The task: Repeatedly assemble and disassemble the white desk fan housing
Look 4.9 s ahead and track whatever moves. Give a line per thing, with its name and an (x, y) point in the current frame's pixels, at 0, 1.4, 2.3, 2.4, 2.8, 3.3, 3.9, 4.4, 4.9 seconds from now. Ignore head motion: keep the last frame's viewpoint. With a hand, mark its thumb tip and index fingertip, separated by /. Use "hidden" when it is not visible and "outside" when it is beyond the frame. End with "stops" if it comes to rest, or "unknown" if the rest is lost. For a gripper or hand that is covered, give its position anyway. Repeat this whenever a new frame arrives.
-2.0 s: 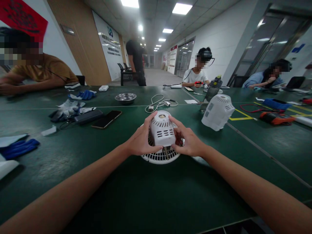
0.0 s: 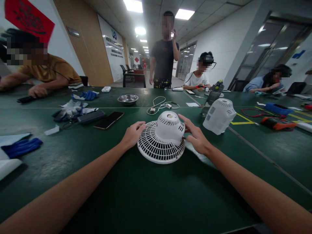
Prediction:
white fan grille with motor: (161, 143) (163, 133) (160, 131) stops
white vented motor cover: (170, 127) hidden (196, 122) (196, 122) (196, 122) hidden hidden hidden hidden
white vented motor cover: hidden hidden hidden hidden hidden hidden hidden (233, 96) (181, 122)
stack of white motor covers: (219, 116) (219, 116) (218, 113) (217, 112) (212, 103) (214, 108) (223, 111) (219, 115) (219, 115)
left hand: (145, 123)/(146, 122) (151, 129)/(151, 127) stops

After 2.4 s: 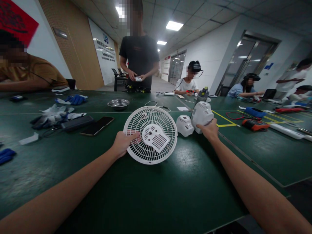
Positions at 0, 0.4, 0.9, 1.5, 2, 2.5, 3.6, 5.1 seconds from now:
white fan grille with motor: (150, 135) (151, 136) (151, 136) (151, 135) (151, 135) (151, 135) (155, 129) (148, 150)
white vented motor cover: hidden hidden hidden hidden (215, 102) (171, 126) hidden (172, 123)
stack of white motor covers: (202, 116) (196, 108) (199, 113) (206, 116) (201, 120) stops
left hand: (140, 134)/(139, 132) (139, 134)/(139, 132) (139, 134)/(139, 132) (140, 134)/(139, 132) (140, 134)/(139, 133) (140, 133)/(139, 132) (129, 125)/(133, 128) (138, 134)/(140, 134)
right hand: (197, 125)/(210, 118) (190, 117)/(205, 111) (195, 119)/(208, 113) (206, 115)/(218, 112) (206, 114)/(223, 106) (171, 134)/(177, 128) (171, 130)/(168, 129) (175, 126)/(178, 122)

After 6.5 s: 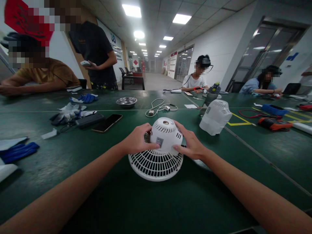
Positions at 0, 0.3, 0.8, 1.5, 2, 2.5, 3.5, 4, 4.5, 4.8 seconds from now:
white fan grille with motor: (156, 159) (156, 159) (156, 160) (160, 150) (161, 151) (161, 151) (163, 132) stops
white vented motor cover: (166, 135) (166, 135) (166, 136) (167, 134) (163, 135) (164, 135) (176, 118) (170, 125) stops
right hand: (173, 147)/(171, 120) (170, 149)/(170, 120) (170, 148)/(170, 119) (170, 150)/(172, 119) (172, 151)/(168, 122) (172, 151)/(169, 124) (179, 130)/(178, 118) (175, 130)/(168, 133) (175, 131)/(170, 133) (174, 131)/(173, 133)

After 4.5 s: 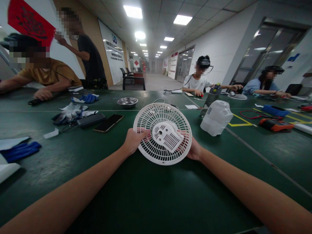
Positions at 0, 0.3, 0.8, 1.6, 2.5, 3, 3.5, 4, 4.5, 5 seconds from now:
white vented motor cover: (171, 126) (171, 126) (178, 126) (195, 128) (195, 128) hidden hidden hidden hidden hidden
stack of white motor covers: (216, 118) (216, 118) (216, 118) (218, 118) (200, 113) (216, 114) (215, 114) (215, 115) (216, 115) (212, 119)
right hand: (175, 131)/(171, 133) (175, 131)/(174, 134) (179, 129)/(182, 121) (214, 119)/(232, 109) (194, 122)/(206, 114) (211, 119)/(225, 113) (214, 115)/(227, 109) (216, 114)/(228, 108) (216, 114)/(229, 106) (219, 113)/(237, 105)

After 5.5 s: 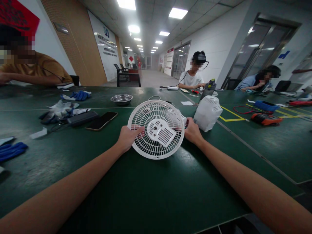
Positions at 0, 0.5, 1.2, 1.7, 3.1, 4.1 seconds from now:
white fan grille with motor: (156, 129) (156, 128) (161, 126) (153, 143) stops
left hand: (145, 128)/(144, 128) (142, 126)/(141, 128) (130, 118)/(138, 127) (140, 126)/(142, 128) (142, 128)/(145, 129) (142, 129)/(146, 130)
right hand: (176, 127)/(183, 121) (179, 119)/(168, 125) (178, 124)/(179, 114) (167, 142)/(168, 123) (165, 146)/(168, 128) (169, 134)/(169, 130)

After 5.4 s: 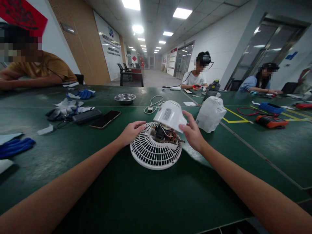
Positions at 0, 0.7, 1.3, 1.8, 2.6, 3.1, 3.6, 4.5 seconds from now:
white fan grille with motor: (156, 145) (154, 156) (154, 156) (158, 148) (160, 148) (160, 141) (163, 125) (159, 128)
white vented motor cover: (171, 116) (165, 132) (165, 132) (164, 131) (164, 131) (167, 123) (176, 112) (190, 121)
left hand: (146, 127)/(147, 123) (157, 146)/(160, 130) (158, 146)/(160, 129) (156, 137)/(158, 123) (161, 152)/(156, 114) (151, 129)/(150, 115) unknown
right hand: (180, 124)/(180, 112) (169, 147)/(170, 114) (168, 147)/(171, 114) (168, 148)/(169, 118) (172, 150)/(169, 120) (173, 138)/(176, 112) (178, 124)/(176, 118) (187, 128)/(191, 116)

